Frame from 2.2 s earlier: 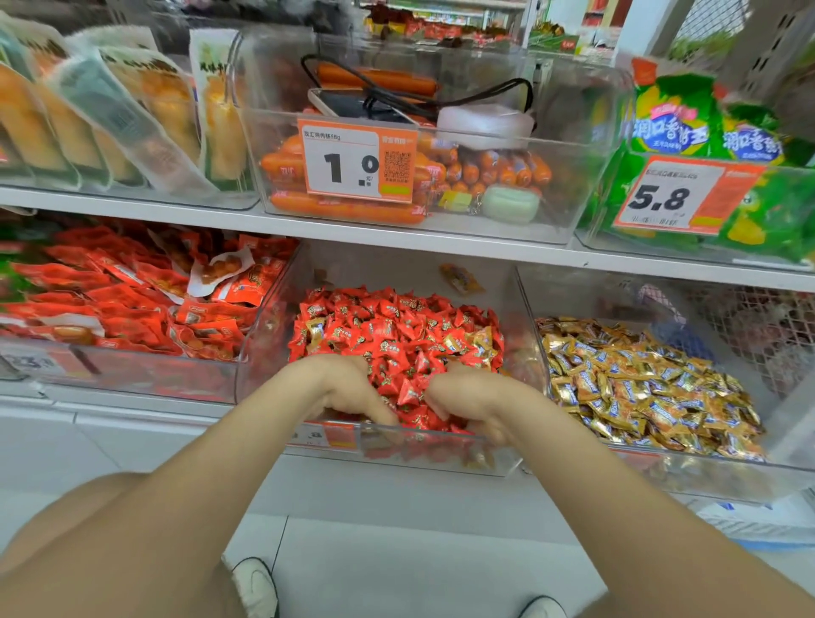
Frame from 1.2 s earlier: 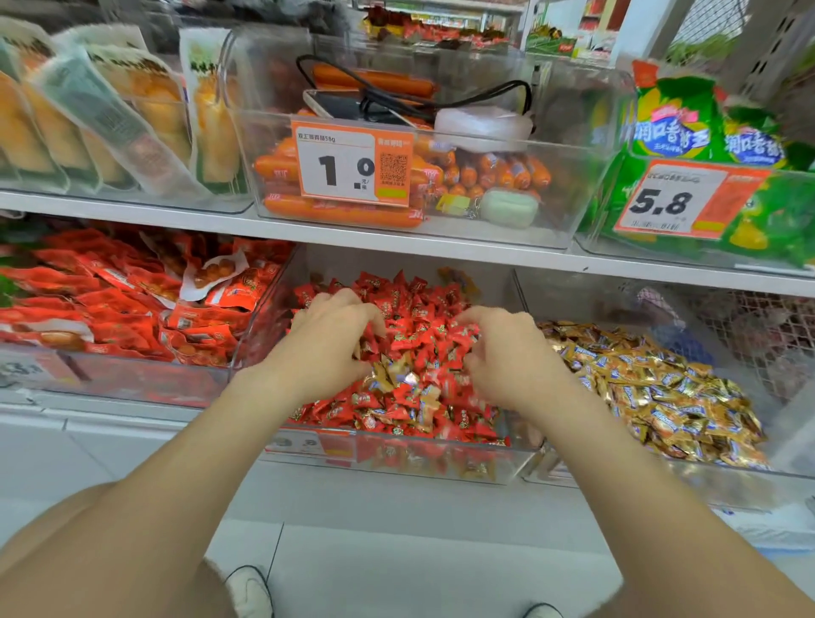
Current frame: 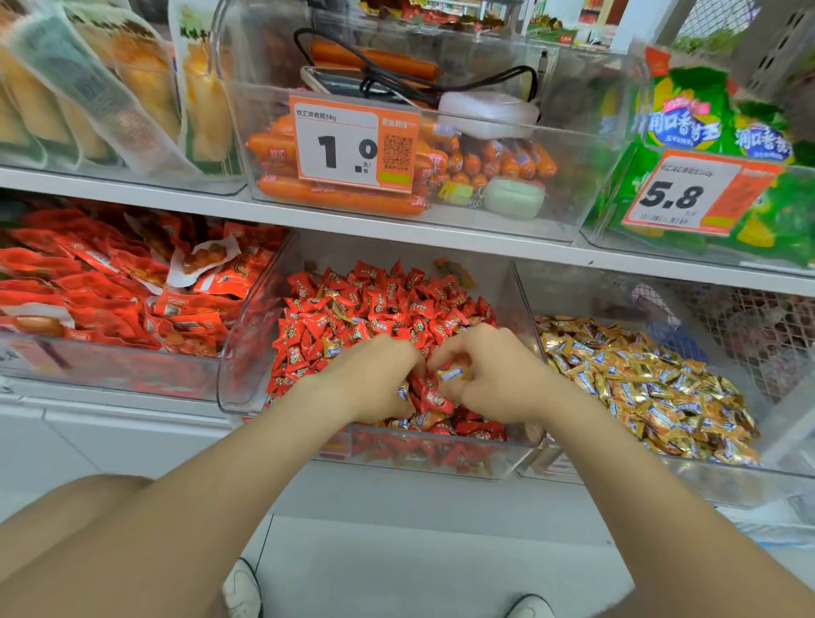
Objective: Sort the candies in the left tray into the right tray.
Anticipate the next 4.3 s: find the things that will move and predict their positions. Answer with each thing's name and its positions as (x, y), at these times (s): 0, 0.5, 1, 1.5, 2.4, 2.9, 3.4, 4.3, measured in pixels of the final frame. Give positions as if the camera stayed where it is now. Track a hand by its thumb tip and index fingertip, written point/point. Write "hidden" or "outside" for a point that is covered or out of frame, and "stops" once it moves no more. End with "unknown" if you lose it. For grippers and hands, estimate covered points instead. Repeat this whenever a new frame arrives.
bunch of gold-wrapped candies: hidden hidden hidden (351, 381) (355, 384) (370, 377) (337, 333) hidden
bunch of gold-wrapped candies: (452, 372) (446, 361) (439, 348) (441, 362) (424, 402) hidden hidden (459, 361)
left hand: (413, 407)/(417, 376) (330, 340)/(340, 351) (358, 380)/(351, 362) (361, 397)/(333, 386) (374, 420)/(372, 421) (386, 408)/(366, 405) (356, 360)/(336, 350) (324, 308)/(336, 314)
right hand: (442, 384)/(431, 368) (438, 379)/(425, 366) (442, 372)/(410, 357) (415, 372)/(412, 369) (431, 395)/(432, 400) (449, 323)/(439, 353) (457, 374)/(439, 376) (423, 373)/(451, 380)

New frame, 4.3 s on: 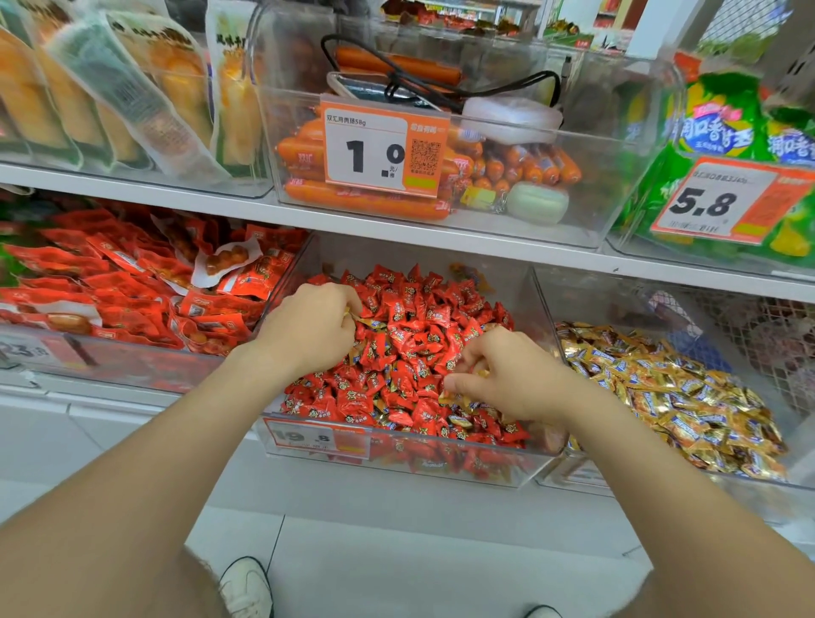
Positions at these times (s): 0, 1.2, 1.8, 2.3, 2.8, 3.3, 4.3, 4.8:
bunch of gold-wrapped candies: hidden (349, 321) (368, 365) (389, 354) (403, 337) (521, 350) hidden hidden
bunch of gold-wrapped candies: (479, 367) hidden hidden (424, 353) (485, 331) (649, 347) hidden hidden
left hand: (344, 311)/(355, 317) (364, 325)/(347, 336) (366, 366)/(359, 370) (382, 362)/(355, 370) (417, 336)/(392, 361) (540, 354)/(511, 380) (502, 392)/(524, 383) (468, 424)/(458, 402)
right hand: (442, 378)/(470, 385) (412, 319)/(400, 329) (380, 387)/(393, 354) (433, 354)/(435, 352) (460, 339)/(468, 353) (629, 340)/(639, 354) (594, 351)/(572, 352) (528, 360)/(503, 354)

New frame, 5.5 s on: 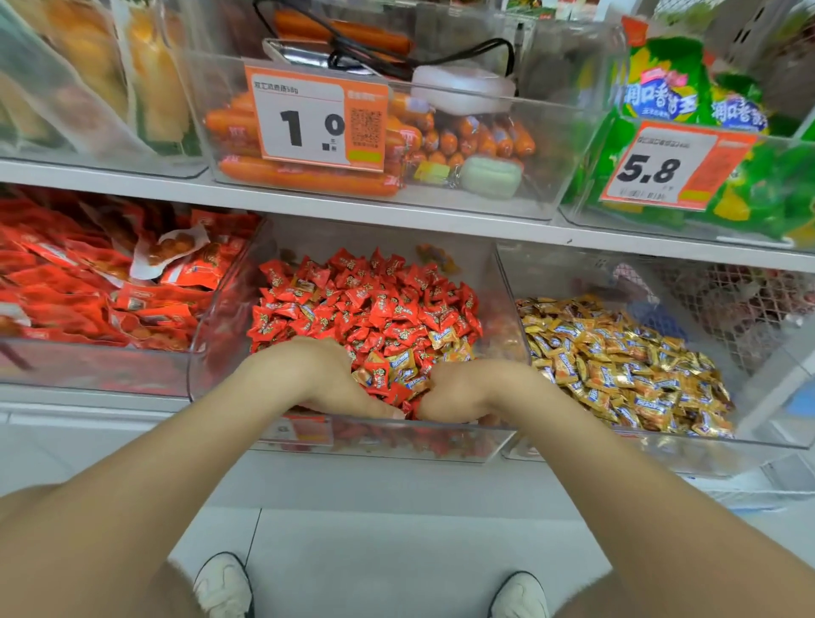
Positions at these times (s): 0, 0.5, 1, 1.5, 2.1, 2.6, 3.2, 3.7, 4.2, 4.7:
handful of red and gold candies: (397, 389) (389, 386) (384, 323) hidden hidden hidden hidden hidden hidden hidden
bunch of gold-wrapped candies: hidden hidden hidden hidden hidden hidden hidden (407, 384) (433, 360) (404, 355)
left hand: (405, 418)/(332, 377) (399, 420)/(357, 383) (375, 331)/(321, 296) (332, 365)/(369, 353) (349, 368)/(374, 347) (350, 361)/(366, 365) (328, 320)/(334, 326) (357, 368)/(360, 346) (345, 363)/(344, 356) (302, 332)/(307, 335)
right hand: (433, 404)/(447, 421) (414, 416)/(388, 397) (424, 338)/(434, 318) (437, 358)/(429, 332) (437, 337)/(422, 324) (466, 385)/(457, 362) (459, 329)/(434, 328) (397, 404)/(403, 382) (410, 373)/(403, 363) (390, 363)/(420, 354)

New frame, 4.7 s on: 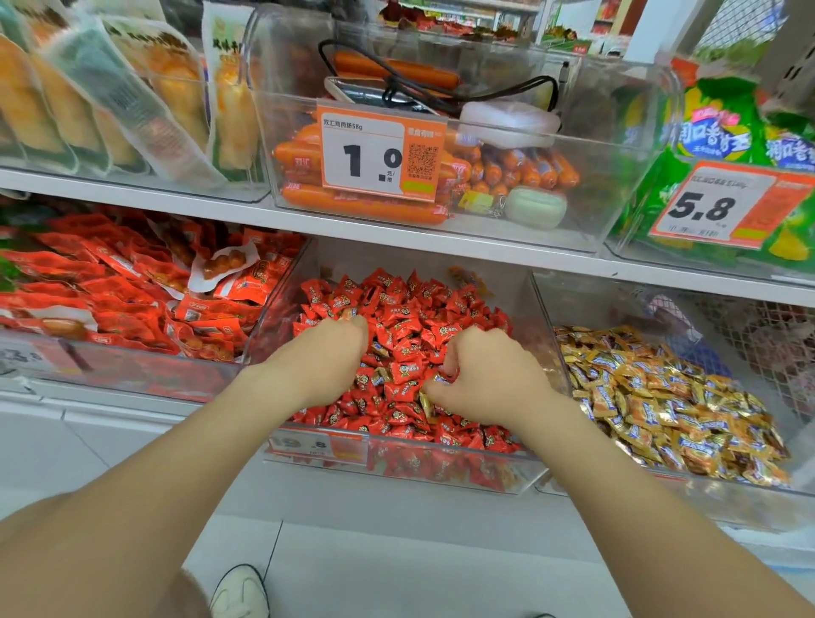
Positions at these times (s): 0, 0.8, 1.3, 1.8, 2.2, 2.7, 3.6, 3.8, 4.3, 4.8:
bunch of gold-wrapped candies: (439, 378) (440, 376) (434, 363) (458, 358) (455, 367) (450, 360) hidden hidden hidden hidden
left hand: (340, 350)/(345, 353) (381, 354)/(361, 364) (378, 366)/(377, 348) (381, 364)/(387, 347) (383, 355)/(351, 367) (353, 319)/(331, 344) (353, 320)/(342, 333) (361, 336)/(354, 328) (366, 348)/(360, 349) (357, 331)/(365, 350)
right hand: (426, 386)/(455, 379) (438, 383)/(472, 392) (438, 355)/(455, 389) (437, 366)/(452, 372) (443, 346)/(433, 365) (408, 330)/(411, 338) (454, 383)/(463, 393) (464, 409)/(472, 395) (457, 357)/(482, 379) (474, 369)/(466, 360)

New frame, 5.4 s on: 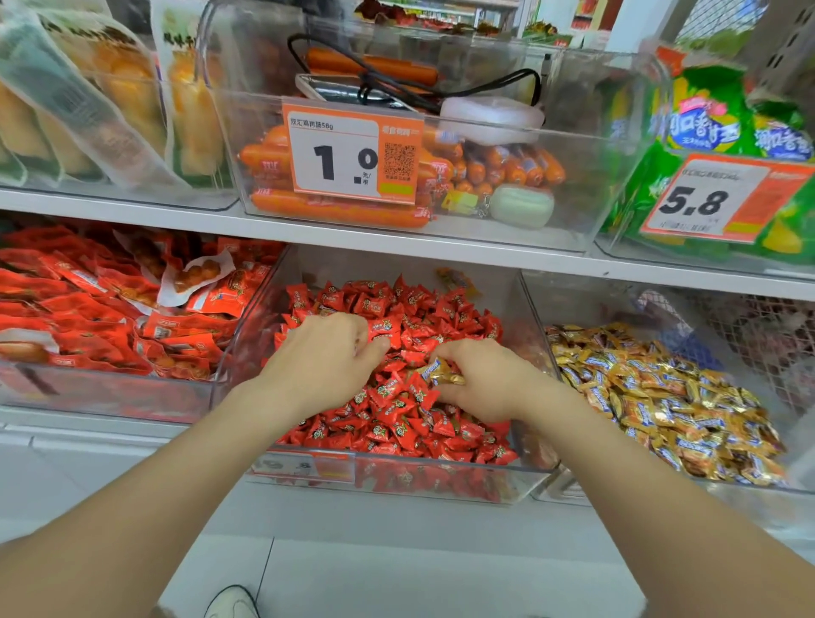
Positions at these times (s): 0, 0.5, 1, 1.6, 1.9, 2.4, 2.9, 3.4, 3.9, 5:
bunch of gold-wrapped candies: hidden (407, 343) (396, 344) (608, 362) (652, 373) hidden hidden hidden hidden hidden
bunch of gold-wrapped candies: (441, 373) (458, 374) (473, 354) (643, 368) (689, 386) hidden hidden hidden hidden hidden
bunch of gold-wrapped candies: hidden hidden hidden hidden hidden hidden hidden (324, 401) (336, 389) hidden
left hand: (385, 337)/(351, 361) (425, 343)/(424, 349) (409, 338)/(414, 346) (628, 359)/(631, 365) (666, 392)/(644, 374) (542, 386)/(518, 390) (277, 401)/(293, 387) (306, 412)/(335, 385) (341, 405)/(341, 376) (346, 384)/(336, 398)
right hand: (434, 390)/(433, 364) (429, 373)/(428, 370) (449, 322)/(434, 346) (640, 374)/(623, 364) (671, 384)/(658, 369) (609, 354)/(584, 356) (350, 423)/(339, 379) (442, 409)/(414, 413) (373, 420)/(357, 375) (370, 426)/(380, 383)

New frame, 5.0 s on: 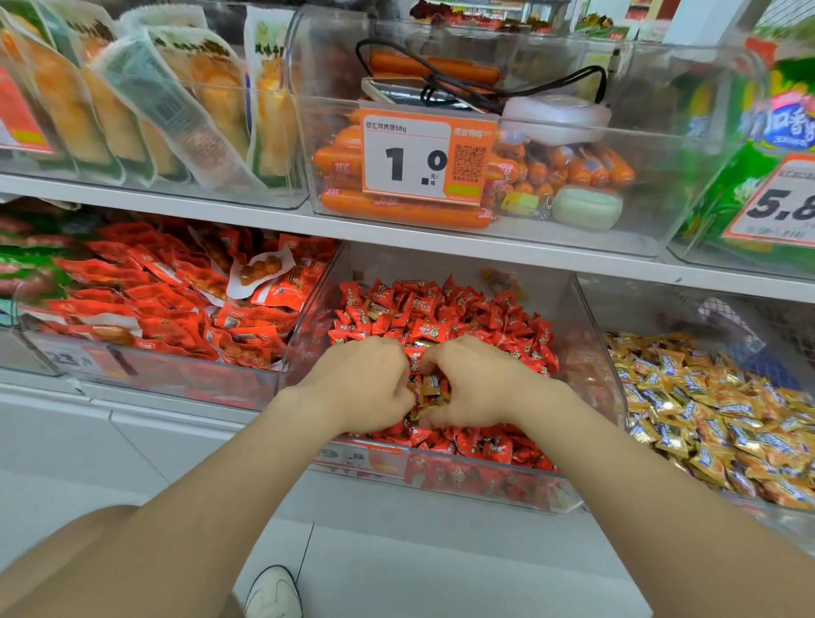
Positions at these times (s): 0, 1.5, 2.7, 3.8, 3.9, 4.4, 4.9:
bunch of gold-wrapped candies: (432, 387) hidden (487, 365) (451, 375) (454, 373) (457, 348) (475, 345)
left hand: (397, 381)/(388, 394) (427, 405)/(407, 413) (419, 364)/(404, 372) (425, 342)/(419, 353) (413, 324)/(404, 343) (385, 364)/(376, 366) (380, 363)/(378, 356)
right hand: (419, 423)/(429, 382) (478, 338)/(454, 343) (454, 381)/(476, 383) (447, 367)/(457, 383) (456, 351)/(469, 372) (456, 326)/(463, 329) (445, 351)/(443, 361)

